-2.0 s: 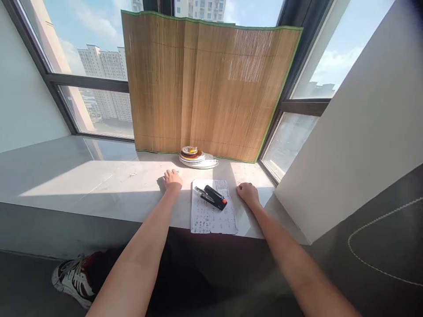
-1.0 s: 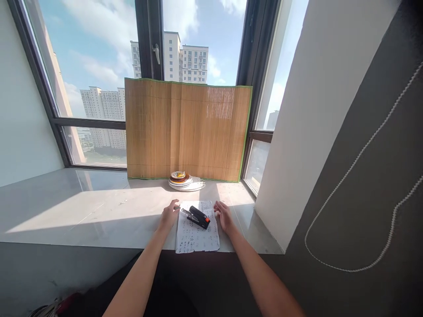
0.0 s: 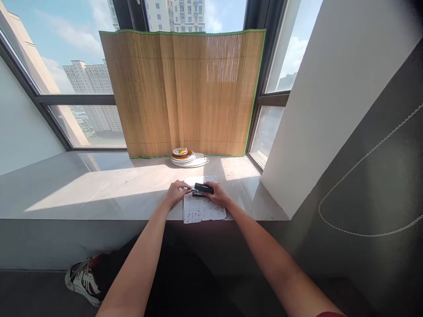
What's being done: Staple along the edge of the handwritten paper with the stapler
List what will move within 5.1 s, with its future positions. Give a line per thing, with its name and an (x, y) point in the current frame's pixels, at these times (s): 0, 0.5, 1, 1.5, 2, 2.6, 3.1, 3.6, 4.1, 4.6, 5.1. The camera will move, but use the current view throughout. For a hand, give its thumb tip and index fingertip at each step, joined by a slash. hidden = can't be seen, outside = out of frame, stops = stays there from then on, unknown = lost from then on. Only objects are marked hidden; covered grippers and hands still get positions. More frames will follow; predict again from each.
black stapler with orange button: (204, 189) (203, 190) (204, 189) (204, 188) (225, 181) (225, 185) (221, 184) (217, 185) (217, 185) (215, 186) (222, 182)
left hand: (191, 191)/(192, 189) (192, 191)/(193, 189) (185, 190)/(186, 188) (195, 191)/(194, 179) (187, 192)/(192, 190) (210, 201)/(213, 190) (214, 205)/(220, 193) stops
right hand: (204, 194)/(201, 186) (204, 193)/(201, 187) (204, 193)/(202, 186) (203, 193)/(202, 186) (224, 182)/(224, 177) (226, 187)/(221, 179) (223, 187)/(216, 178) (222, 187)/(213, 180) (222, 187)/(213, 180) (216, 187)/(213, 182) (226, 184)/(221, 177)

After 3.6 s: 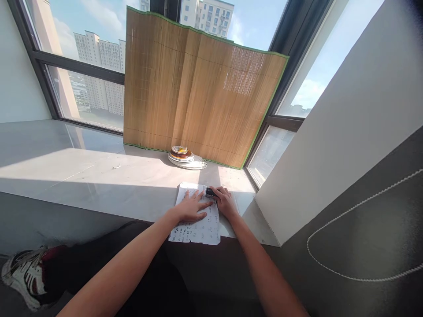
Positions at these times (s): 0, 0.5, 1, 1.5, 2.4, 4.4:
black stapler with orange button: (212, 194) (212, 194) (210, 194) (218, 192) (216, 197) (200, 197)
handwritten paper: (196, 215) (196, 215) (196, 215) (196, 215) (213, 216) (194, 215)
left hand: (206, 215)/(213, 203) (207, 215)/(213, 204) (207, 215)/(213, 203) (207, 214)/(213, 204) (180, 183)/(183, 186) (178, 190)/(184, 186)
right hand: (216, 196)/(208, 187) (217, 196)/(209, 187) (211, 195)/(208, 189) (221, 194)/(217, 185) (218, 200)/(219, 193) unknown

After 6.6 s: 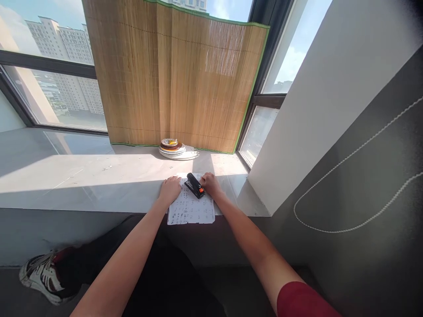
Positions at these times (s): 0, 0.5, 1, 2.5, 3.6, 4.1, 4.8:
black stapler with orange button: (195, 185) (195, 185) (195, 185) (193, 184) (195, 180) (190, 178) (195, 181)
left hand: (178, 183)/(182, 178) (178, 183)/(182, 178) (178, 183)/(182, 178) (176, 185)/(180, 177) (175, 181)/(176, 174) (179, 177)/(181, 174) (174, 170)/(172, 168)
right hand: (201, 178)/(201, 184) (205, 178)/(201, 182) (205, 177)/(205, 173) (195, 183)/(191, 177) (193, 184)/(192, 178) (196, 181)/(187, 181) (192, 184)/(194, 180)

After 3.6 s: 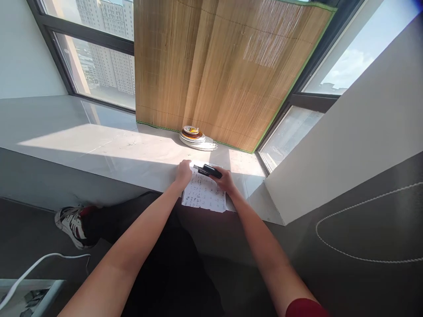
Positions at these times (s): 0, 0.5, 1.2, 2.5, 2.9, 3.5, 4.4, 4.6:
left hand: (191, 168)/(194, 161) (196, 165)/(199, 163) (194, 157)/(192, 155) (190, 156)/(191, 154) (189, 160)/(188, 160) (191, 158)/(193, 158) (197, 174)/(199, 174) (195, 173)/(198, 173)
right hand: (209, 175)/(209, 169) (213, 173)/(204, 170) (209, 175)/(210, 171) (237, 169)/(234, 171) (238, 169)/(235, 165) (232, 170)/(229, 172) (209, 179)/(209, 174) (209, 179)/(210, 174)

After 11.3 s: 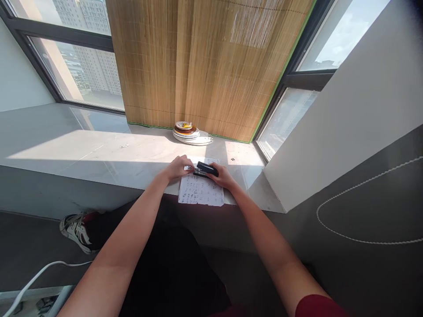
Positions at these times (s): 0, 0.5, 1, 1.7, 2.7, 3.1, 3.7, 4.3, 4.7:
black stapler with orange button: (206, 169) (206, 169) (206, 169) (206, 171) (206, 172) (206, 171) (236, 169) (231, 172) (224, 169)
left hand: (193, 172)/(194, 173) (192, 168)/(193, 169) (192, 169)/(193, 169) (191, 171)/(194, 169) (190, 166)/(192, 165) (190, 167)/(192, 166) (191, 167)/(196, 168) (210, 184)/(216, 177) (210, 186)/(219, 178)
right hand: (206, 174)/(207, 169) (207, 174)/(207, 169) (207, 174)/(207, 169) (207, 174)/(207, 169) (206, 175)/(206, 168) (206, 175)/(205, 169) (236, 170)/(235, 163) (231, 174)/(229, 167) (227, 171)/(220, 162)

